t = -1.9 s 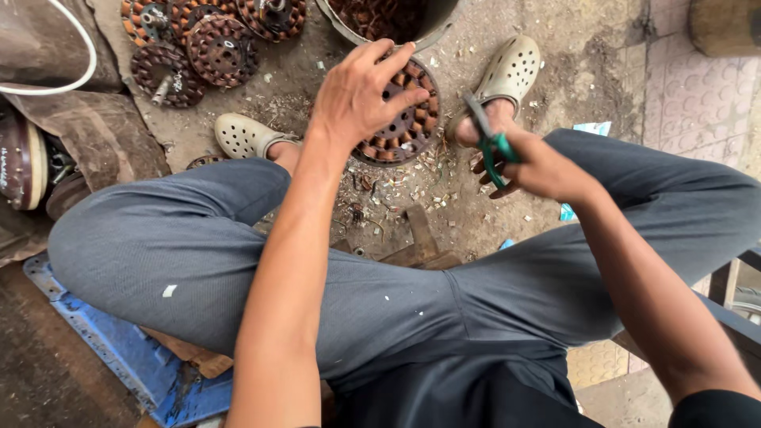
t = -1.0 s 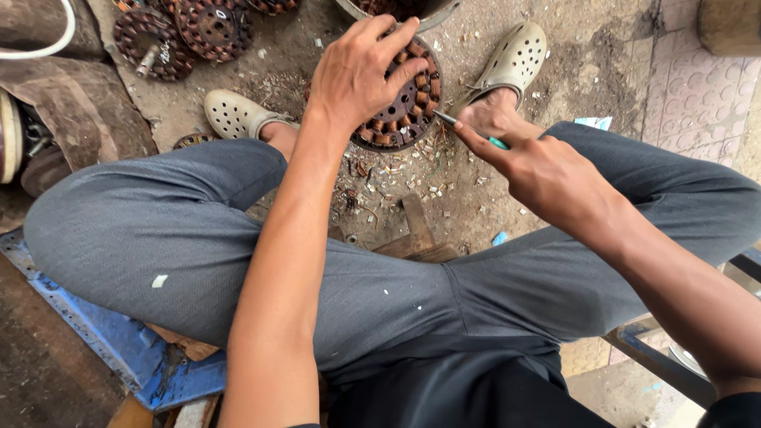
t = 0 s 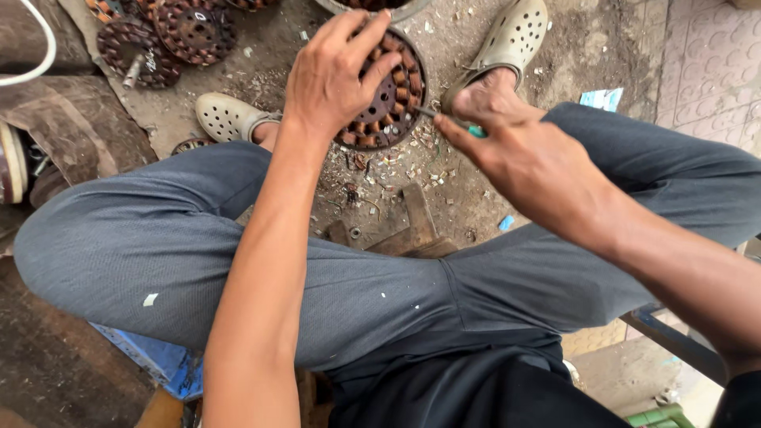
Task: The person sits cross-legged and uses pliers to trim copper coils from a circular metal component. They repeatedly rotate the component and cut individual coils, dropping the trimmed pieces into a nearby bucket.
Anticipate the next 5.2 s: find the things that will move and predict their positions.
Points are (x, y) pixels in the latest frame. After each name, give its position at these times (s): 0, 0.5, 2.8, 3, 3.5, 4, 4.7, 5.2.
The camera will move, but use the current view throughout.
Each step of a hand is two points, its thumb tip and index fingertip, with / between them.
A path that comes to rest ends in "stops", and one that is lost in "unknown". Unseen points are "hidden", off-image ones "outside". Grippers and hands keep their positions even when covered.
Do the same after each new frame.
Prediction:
green-handled pliers: (461, 125) (459, 129) (499, 159) (497, 148) (481, 157) (446, 211) (481, 220) (501, 220)
round metal stator with copper coils: (373, 95) (373, 97) (377, 84) (370, 77) (377, 109) (391, 115) (406, 140) (415, 144)
left hand: (398, 60)/(384, 19) (398, 58)/(384, 20) (418, 108)/(389, 30) (394, 125)/(385, 19) (392, 159)/(407, 37) (374, 195)/(408, 56) (411, 224)/(426, 72) (420, 216)/(450, 71)
right hand: (512, 160)/(457, 126) (511, 150)/(449, 119) (492, 183)/(480, 155) (490, 177)/(479, 143) (476, 185)/(461, 150) (451, 243)/(431, 209) (489, 259)/(469, 197) (517, 234)/(484, 231)

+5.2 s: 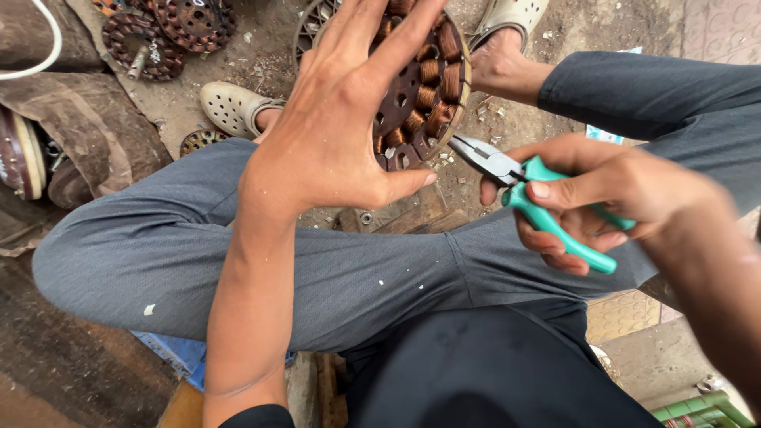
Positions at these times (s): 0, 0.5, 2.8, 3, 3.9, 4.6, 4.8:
green-handled pliers: (514, 178) (479, 196) hidden (483, 67) (537, 56) (489, 28) (468, 48)
round metal stator with copper coils: (410, 90) (403, 86) hidden hidden hidden (376, 51) (376, 54)
left hand: (423, 175)/outside (417, 164)/(433, 9) unknown
right hand: (531, 191)/(496, 193) (496, 222)/(460, 204) unknown

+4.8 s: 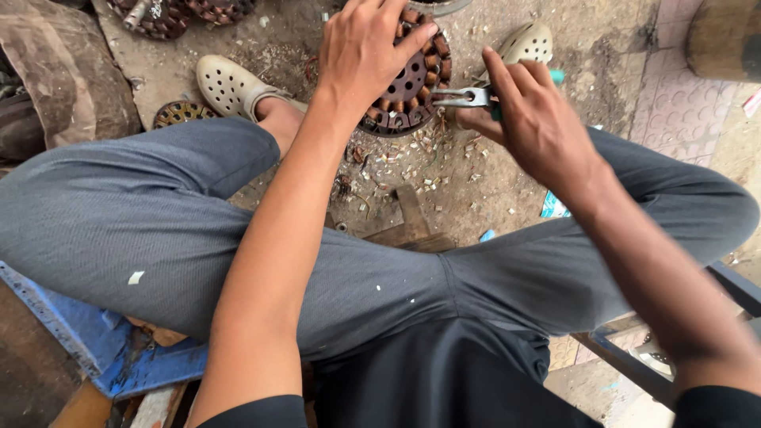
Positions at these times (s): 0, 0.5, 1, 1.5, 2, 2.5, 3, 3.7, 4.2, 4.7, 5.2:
green-handled pliers: (483, 96) (481, 85) (479, 88) (587, 76) (498, 121) (445, 145) (435, 142) (472, 146) (479, 126) (476, 162) (476, 193)
round metal stator with copper coils: (398, 78) (402, 78) (403, 79) (399, 79) (389, 72) (385, 76) (386, 77) (390, 84) (390, 81) (392, 75) (409, 60)
left hand: (432, 28)/outside (436, 29)/(401, 8) (438, 31)/(400, 18) (435, 31)/(400, 5) (425, 25)/(389, 3) (413, 25)/outside (415, 22)/outside (424, 36)/(395, 19) (417, 35)/(393, 3) (385, 147)/(421, 35) (408, 123)/(433, 6)
right hand: (462, 123)/(493, 49) (466, 123)/(489, 31) (477, 114)/(522, 76) (552, 100)/(540, 91) (487, 144)/(470, 125) (457, 175)/(476, 119) (432, 158)/(432, 143) (447, 154)/(445, 135) (469, 149)/(453, 128) (470, 199)/(453, 158) (473, 236)/(452, 184)

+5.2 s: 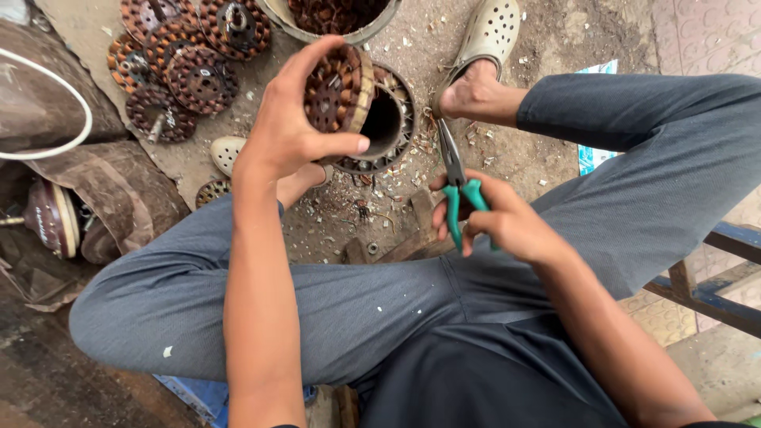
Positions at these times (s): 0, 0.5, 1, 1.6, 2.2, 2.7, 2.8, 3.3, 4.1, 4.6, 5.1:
green-handled pliers: (459, 185) (421, 190) (434, 188) (473, 233) (449, 52) (440, 131) (441, 133) (431, 112) (427, 133) (427, 151) (409, 170)
round metal stator with copper coils: (339, 93) (354, 104) (360, 103) (333, 87) (341, 100) (343, 110) (345, 110) (349, 109) stops
left hand: (360, 147)/(342, 39) (345, 186)/(358, 41) (365, 187)/(357, 51) (359, 150)/(353, 66) (364, 156)/(361, 51) (368, 67)/(306, 28) (362, 66)/(310, 38) (370, 57)/(325, 28) (373, 73)/(346, 62) (370, 68)/(340, 59) (383, 79)/(346, 57)
right hand: (469, 229)/(433, 184) (440, 224)/(400, 179) (432, 212)/(416, 158) (455, 239)/(444, 219) (446, 70)/(452, 55) (438, 151)/(437, 128) (440, 153)/(434, 125) (462, 113)/(439, 98) (455, 145)/(434, 119) (415, 166)/(426, 181) (438, 193)/(397, 197)

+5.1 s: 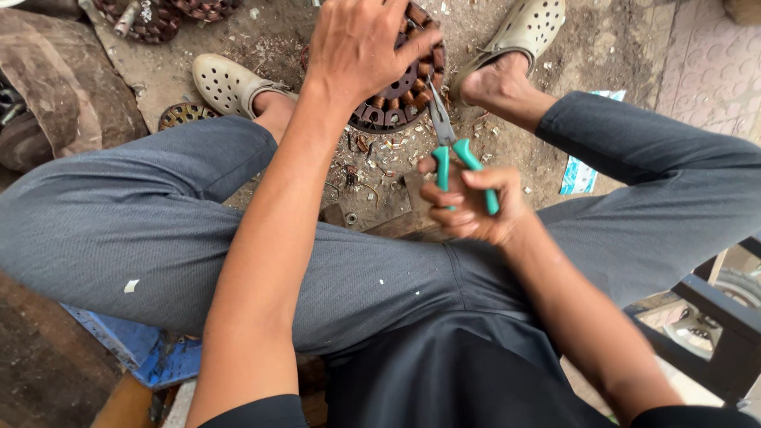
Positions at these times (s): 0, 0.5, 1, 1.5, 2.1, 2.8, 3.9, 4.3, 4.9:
green-handled pliers: (449, 145) (477, 129) (542, 30) (486, 89) (479, 128) (480, 130) (480, 133) (483, 125) (480, 114)
left hand: (435, 38)/outside (446, 60)/outside (431, 25)/outside (418, 21)/(410, 2) (418, 14)/(411, 6) (408, 18)/(407, 6) (407, 19)/(408, 9) (408, 20)/(415, 1) (408, 31)/(405, 28)
right hand: (477, 177)/(425, 171) (512, 143)/(504, 113) (525, 78)/(522, 33) (491, 135)/(467, 99) (487, 167)/(477, 122) (486, 166)/(476, 124) (485, 165)/(470, 130) (485, 154)/(474, 116) (513, 133)/(500, 103)

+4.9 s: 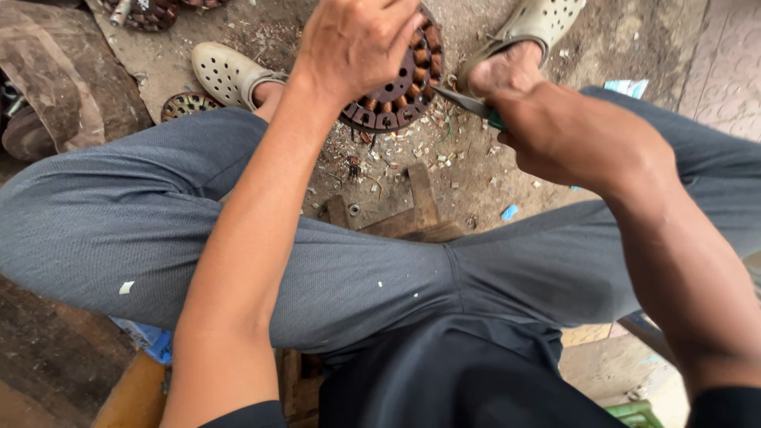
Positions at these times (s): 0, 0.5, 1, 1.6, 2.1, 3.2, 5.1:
green-handled pliers: (485, 112) (472, 114) (470, 103) (456, 130) (443, 155) (531, 90) (428, 174)
left hand: (411, 20)/(407, 17) (410, 16)/(412, 5) (411, 14)/(406, 8) (424, 3)/outside outside outside (414, 2)/(376, 25)
right hand: (519, 133)/(507, 100) (489, 123)/(474, 95) (456, 131)/(481, 119) (448, 136)/(469, 104) (454, 134)/(437, 165) (526, 114)/(509, 109) (420, 223)/(428, 151)

